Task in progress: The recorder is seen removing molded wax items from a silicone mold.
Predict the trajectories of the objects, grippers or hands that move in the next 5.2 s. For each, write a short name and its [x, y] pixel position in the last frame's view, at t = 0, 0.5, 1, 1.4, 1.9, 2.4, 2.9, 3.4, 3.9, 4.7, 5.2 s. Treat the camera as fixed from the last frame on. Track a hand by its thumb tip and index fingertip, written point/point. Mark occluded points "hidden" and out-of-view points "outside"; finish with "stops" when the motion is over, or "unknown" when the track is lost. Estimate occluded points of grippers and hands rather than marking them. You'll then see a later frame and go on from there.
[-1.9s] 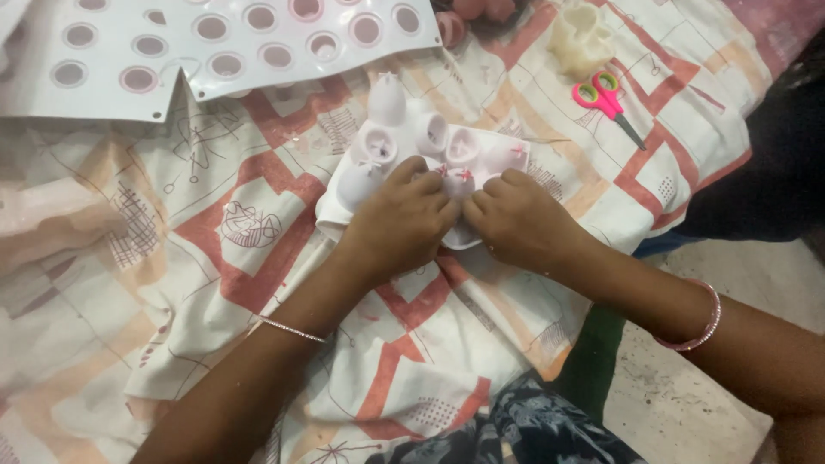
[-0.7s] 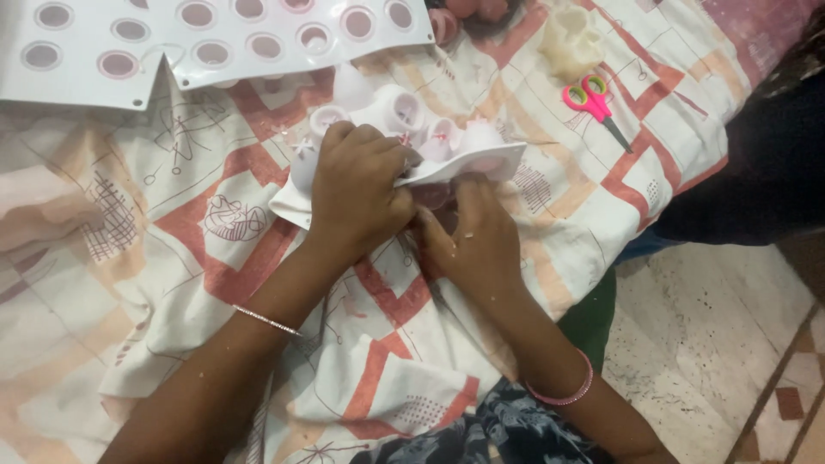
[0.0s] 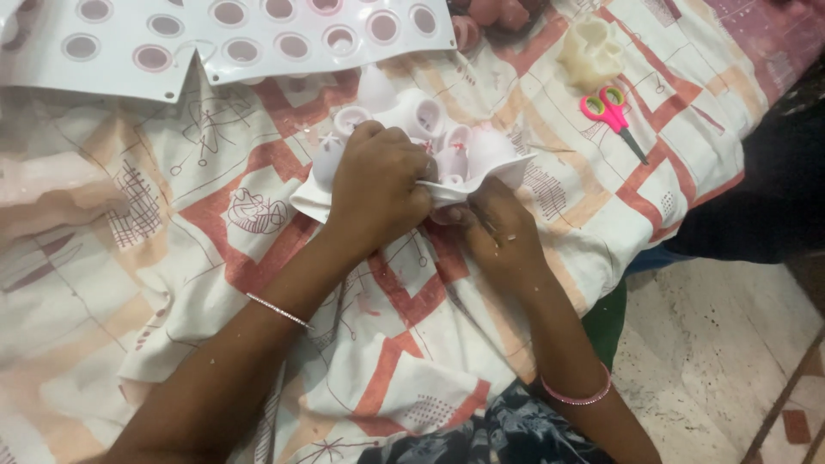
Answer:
white silicone mold: [410, 155] [406, 132] [404, 122] [412, 132] [417, 66] [395, 161] [378, 158] [329, 150] [329, 103] [333, 85] [319, 91]
pink molded wax piece: [449, 213] [566, 231] hidden hidden hidden hidden hidden hidden hidden hidden hidden
left hand: [416, 190]/[423, 186] [397, 160]/[404, 137] [405, 154]/[392, 135] [420, 176]/[423, 146] outside [430, 79]/[393, 45] [453, 169]/[439, 123] [372, 197]/[394, 164] [365, 98]/[354, 71] [360, 127]/[372, 61] [357, 137]/[364, 56]
right hand: [463, 217]/[460, 208] [578, 221]/[569, 223] [608, 40]/[596, 46] [523, 95]/[556, 52] [505, 80]/[514, 58] [518, 74]/[521, 64] [515, 74]/[521, 69] [520, 62]/[552, 26] [441, 146]/[442, 51] [406, 106]/[396, 73] [394, 140]/[404, 89]

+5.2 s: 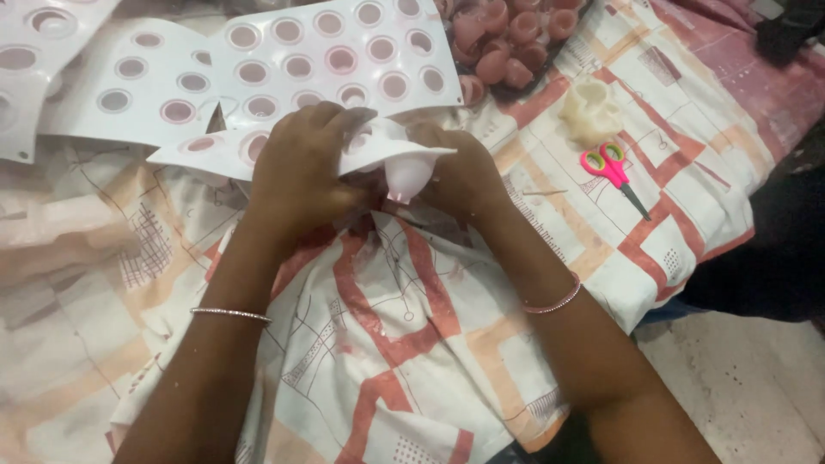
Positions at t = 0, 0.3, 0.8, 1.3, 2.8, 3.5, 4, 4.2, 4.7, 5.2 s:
white silicone mold: [329, 148] [325, 160] [342, 134] [326, 136] [321, 139] [336, 139] [334, 136] [325, 132] [334, 138] [341, 145]
left hand: [360, 184]/[364, 120] [352, 179]/[376, 129] [351, 149]/[362, 119] [362, 155]/[345, 105] [358, 130]/[332, 130] [372, 138]/[338, 148] [374, 136]/[337, 131] [369, 142]/[337, 109] [368, 136]/[365, 130] [368, 137]/[361, 145]
right hand: [394, 187]/[402, 144] [396, 192]/[403, 152] [369, 200]/[372, 169] [393, 171]/[399, 128] [385, 164]/[407, 132] [368, 171]/[404, 131] [386, 170]/[418, 136] [409, 174]/[412, 128] [420, 116]/[426, 98] [401, 124]/[416, 109]

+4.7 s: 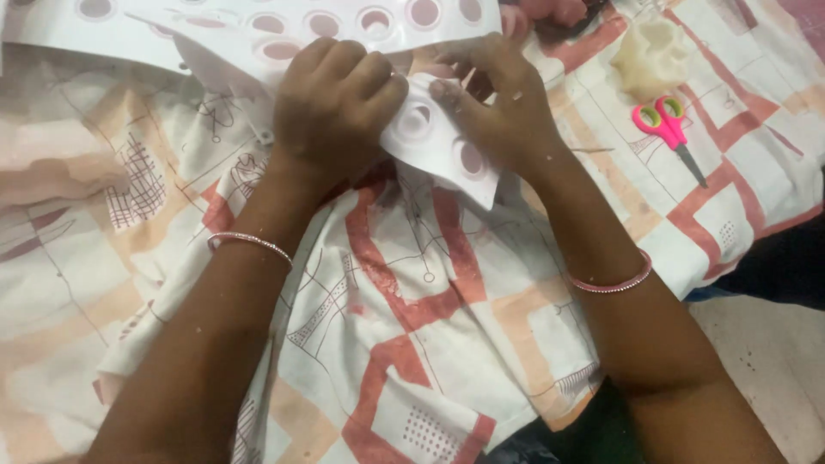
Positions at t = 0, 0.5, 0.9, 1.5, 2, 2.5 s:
pink molded wax piece: hidden hidden [398, 56] [433, 68] [430, 94] [565, 34]
left hand: [390, 92]/[387, 84] [389, 94]/[380, 102] [385, 84]/[380, 91] [372, 72]/[357, 76] [378, 86]/[363, 86] [380, 80]/[373, 71]
right hand: [451, 73]/[460, 51] [427, 80]/[446, 64] [442, 64]/[460, 60] [429, 107]/[443, 40] [419, 129]/[427, 69] [573, 16]/[562, 43]

